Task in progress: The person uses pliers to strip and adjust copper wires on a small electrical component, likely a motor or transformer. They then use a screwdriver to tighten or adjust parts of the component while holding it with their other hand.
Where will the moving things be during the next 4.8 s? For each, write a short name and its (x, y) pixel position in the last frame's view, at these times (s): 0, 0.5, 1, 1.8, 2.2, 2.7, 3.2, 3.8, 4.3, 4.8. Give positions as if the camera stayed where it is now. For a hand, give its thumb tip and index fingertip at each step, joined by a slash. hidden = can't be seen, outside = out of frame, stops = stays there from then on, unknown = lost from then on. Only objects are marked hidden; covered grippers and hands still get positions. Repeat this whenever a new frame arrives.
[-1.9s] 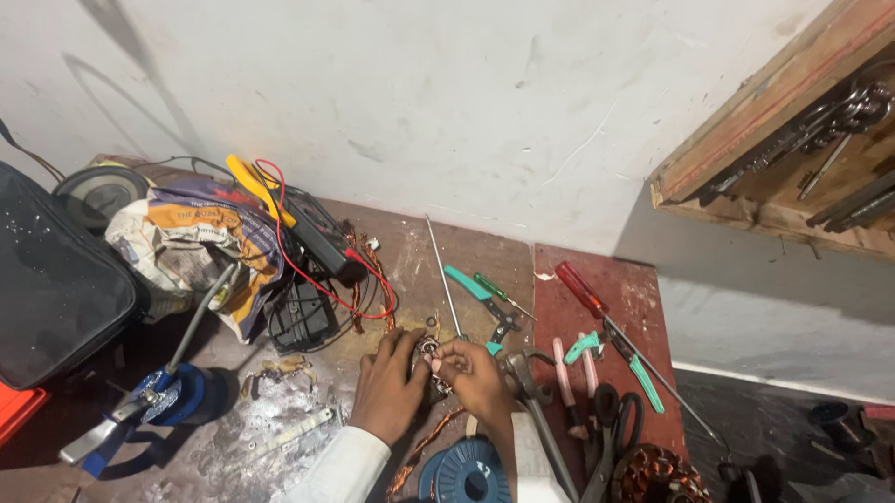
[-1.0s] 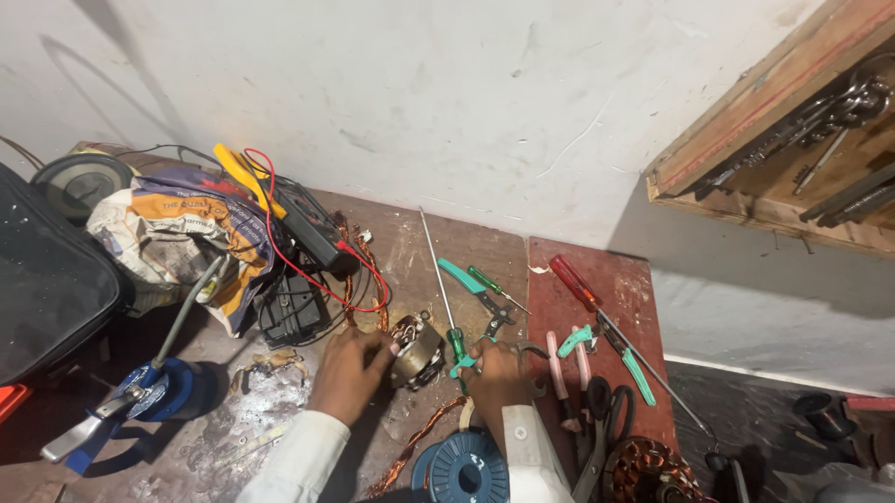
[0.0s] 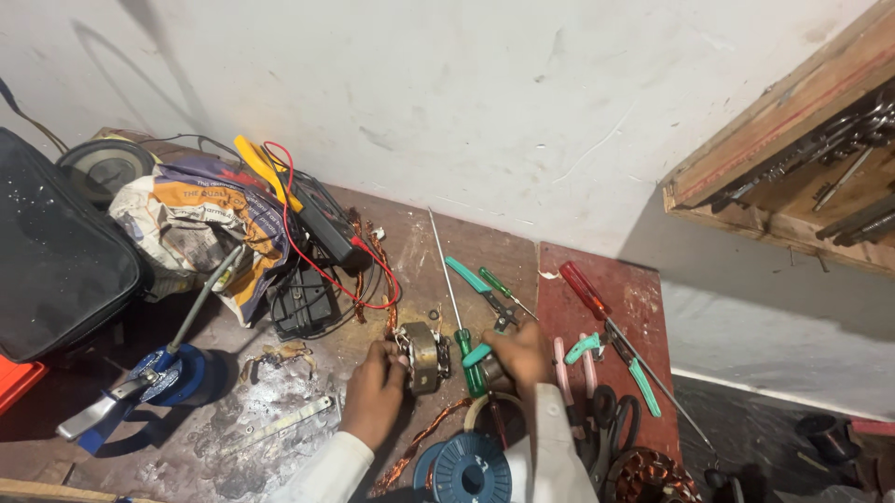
small motor stator with copper windings: (421, 356) (414, 350) (413, 347) (380, 354) (378, 355) (379, 344) (386, 340) (399, 349) (412, 349) (417, 347)
teal-handled cutting pliers: (492, 313) (521, 304) (502, 347) (467, 334) (446, 329) (455, 352) (419, 373) (450, 352) (485, 367) (497, 396)
left hand: (399, 357)/(395, 353) (392, 353)/(391, 344) (401, 362)/(397, 353) (365, 368)/(351, 359) (375, 380)/(356, 364) (367, 351)/(359, 358) (369, 340)/(341, 355) (385, 346)/(325, 338) (428, 372)/(381, 313) (430, 374)/(391, 314)
right hand: (487, 333)/(502, 336) (548, 323)/(535, 317) (521, 355)/(517, 342) (479, 359)/(472, 328) (460, 365)/(450, 343) (484, 391)/(449, 353) (441, 414)/(420, 368) (461, 391)/(436, 344) (479, 389)/(461, 368) (483, 410)/(485, 416)

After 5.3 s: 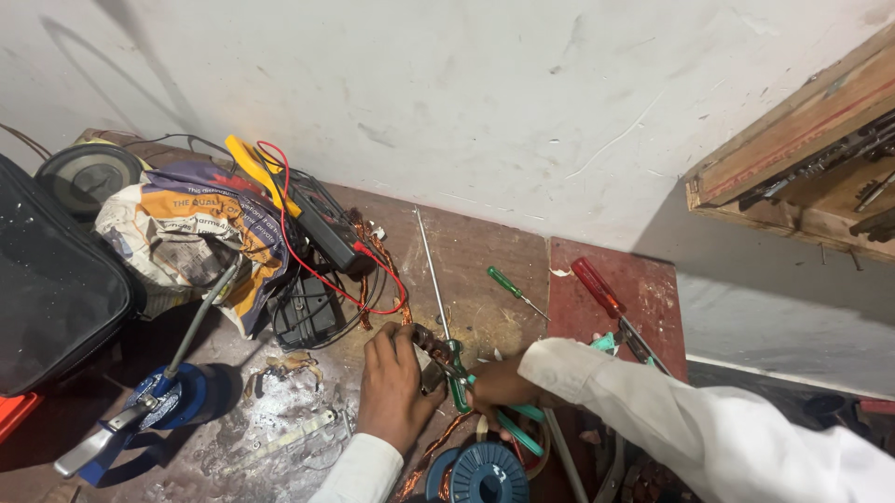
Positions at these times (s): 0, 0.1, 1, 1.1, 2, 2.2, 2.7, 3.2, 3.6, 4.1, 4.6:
teal-handled cutting pliers: (496, 405) (496, 412) (490, 413) (489, 411) (487, 414) (505, 424) (499, 442) (492, 439) (488, 445) (485, 448) (494, 438)
left hand: (440, 392)/(409, 322) (440, 393)/(410, 322) (435, 400)/(415, 325) (436, 394)/(414, 330) (436, 401)/(421, 336) (438, 400)/(421, 336) (437, 404)/(423, 334) stops
right hand: (482, 421)/(469, 407) (486, 418)/(469, 409) (480, 418)/(463, 415) (484, 419)/(467, 411) (485, 420)/(477, 430) (489, 437)/(471, 431) (479, 427)/(468, 415) (467, 438)/(458, 421) (471, 440)/(463, 431) (467, 438)/(456, 422) (463, 430)/(453, 416)

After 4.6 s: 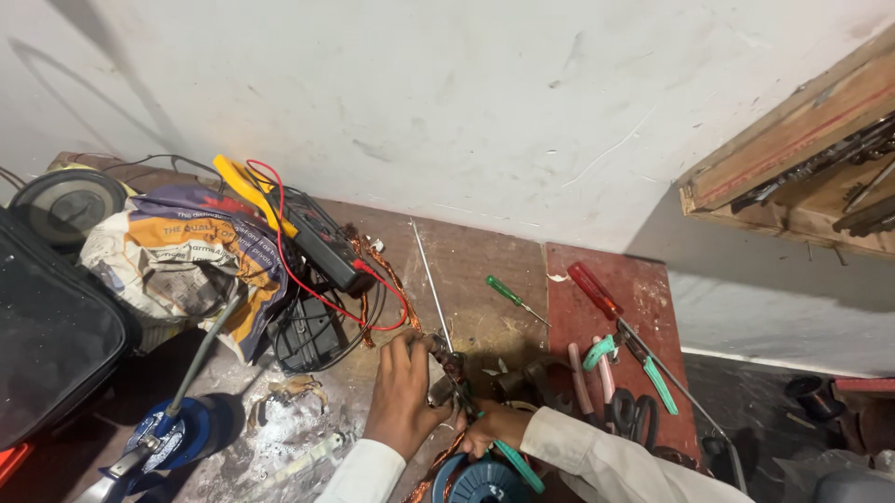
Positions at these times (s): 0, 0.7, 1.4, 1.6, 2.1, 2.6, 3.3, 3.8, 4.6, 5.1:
teal-handled cutting pliers: (498, 442) (510, 441) (507, 424) (509, 431) (495, 409) (503, 415) (493, 421) (513, 412) (503, 407) (493, 421)
right hand: (466, 434)/(456, 421) (498, 433)/(491, 429) (491, 422)/(475, 418) (488, 429)/(479, 422) (483, 413)/(470, 413) (479, 421)/(482, 420) (464, 407)/(447, 408) (502, 406)/(486, 407) (490, 409)/(467, 410) (475, 415)/(455, 413)

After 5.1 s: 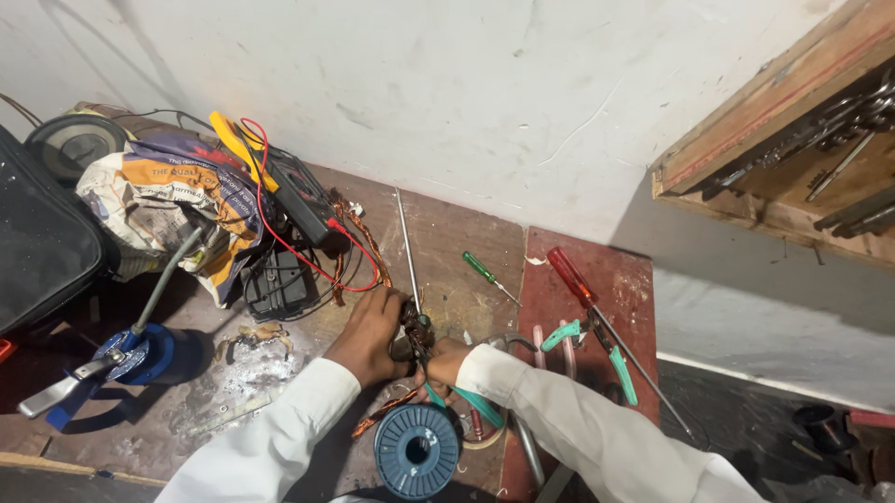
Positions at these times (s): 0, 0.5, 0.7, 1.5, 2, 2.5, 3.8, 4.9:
teal-handled cutting pliers: (454, 394) (442, 398) (457, 410) (434, 408) (463, 443) (472, 430) (413, 426) hidden
blue wire spool: (417, 449) (417, 449) (417, 449) (417, 449) (417, 449) (417, 449) (417, 449) (282, 406)
left hand: (405, 368)/(404, 301) (407, 371)/(410, 296) (402, 378)/(408, 303) (403, 384)/(416, 310) (402, 378)/(416, 309) (402, 382)/(416, 309) (403, 378)/(417, 311) (307, 443)/(261, 365)
right hand: (437, 386)/(419, 384) (432, 387)/(434, 384) (422, 392)/(417, 398) (408, 386)/(423, 379) (421, 401)/(436, 389) (450, 430)/(456, 431) (431, 449)/(424, 405) unknown

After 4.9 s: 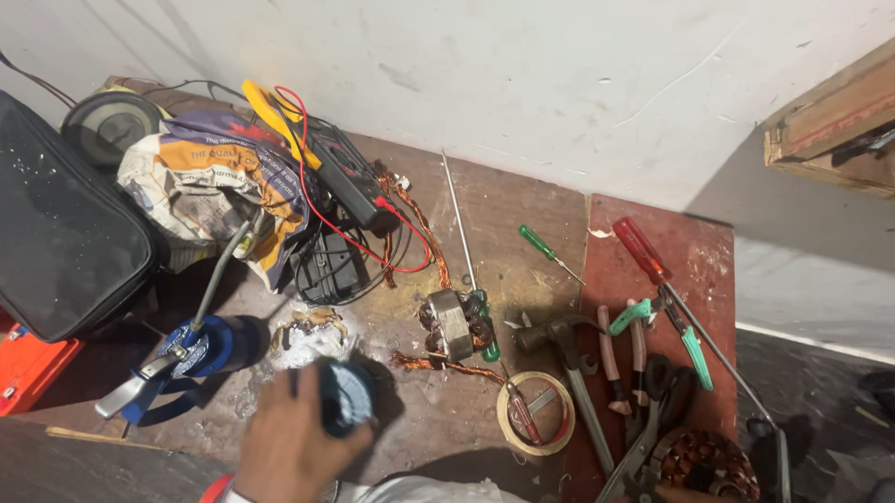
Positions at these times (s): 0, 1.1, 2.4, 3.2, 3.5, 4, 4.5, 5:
small motor stator with copper windings: (454, 326) (474, 341) (475, 343) (468, 347) (467, 340) stops
teal-handled cutting pliers: hidden (505, 418) (499, 434) (497, 431) (506, 434) (487, 424) (492, 393) (494, 394)
blue wire spool: (340, 398) (289, 380) stops
left hand: (367, 435)/(314, 355) (459, 359)/(459, 283) (462, 371)/(470, 289) (460, 371)/(474, 286) (458, 378)/(467, 292) (461, 374)/(469, 291) (455, 375)/(471, 296) (456, 375)/(465, 289)

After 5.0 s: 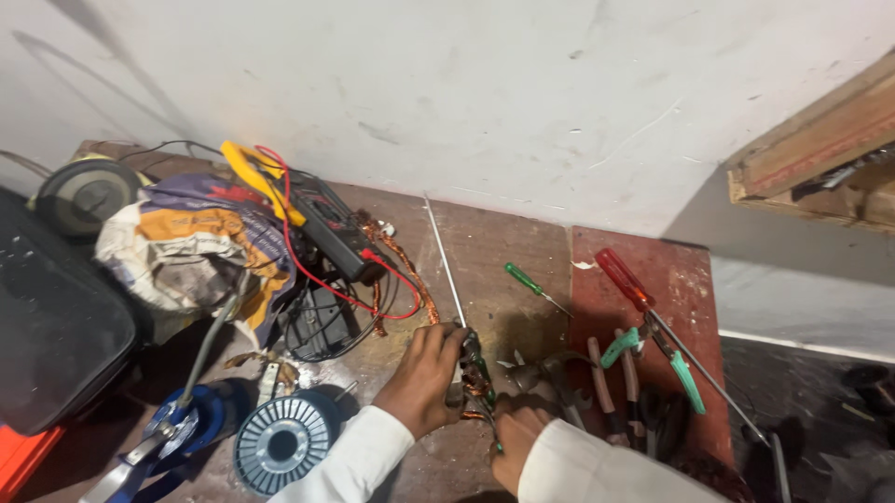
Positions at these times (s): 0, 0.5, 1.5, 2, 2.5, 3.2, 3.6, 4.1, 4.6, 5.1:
teal-handled cutting pliers: (494, 430) (488, 453) (483, 423) (487, 443) (508, 438) (491, 459) (499, 417) (517, 454) (518, 443) (502, 432)
left hand: (455, 418)/(459, 330) (464, 413)/(463, 329) (461, 411)/(456, 322) (464, 409)/(463, 327) (463, 412)/(464, 327) (466, 408)/(464, 327) (464, 410)/(467, 329) (462, 411)/(468, 331) (460, 402)/(463, 327) (474, 408)/(461, 329)
right hand: (504, 451)/(510, 419) (480, 441)/(466, 444) (488, 449)/(501, 414) (476, 426)/(459, 433) (482, 426)/(481, 430) (476, 444)/(468, 441) (484, 401)/(474, 426) (484, 438)/(492, 440) (484, 432)/(487, 431) (514, 452)/(511, 443)

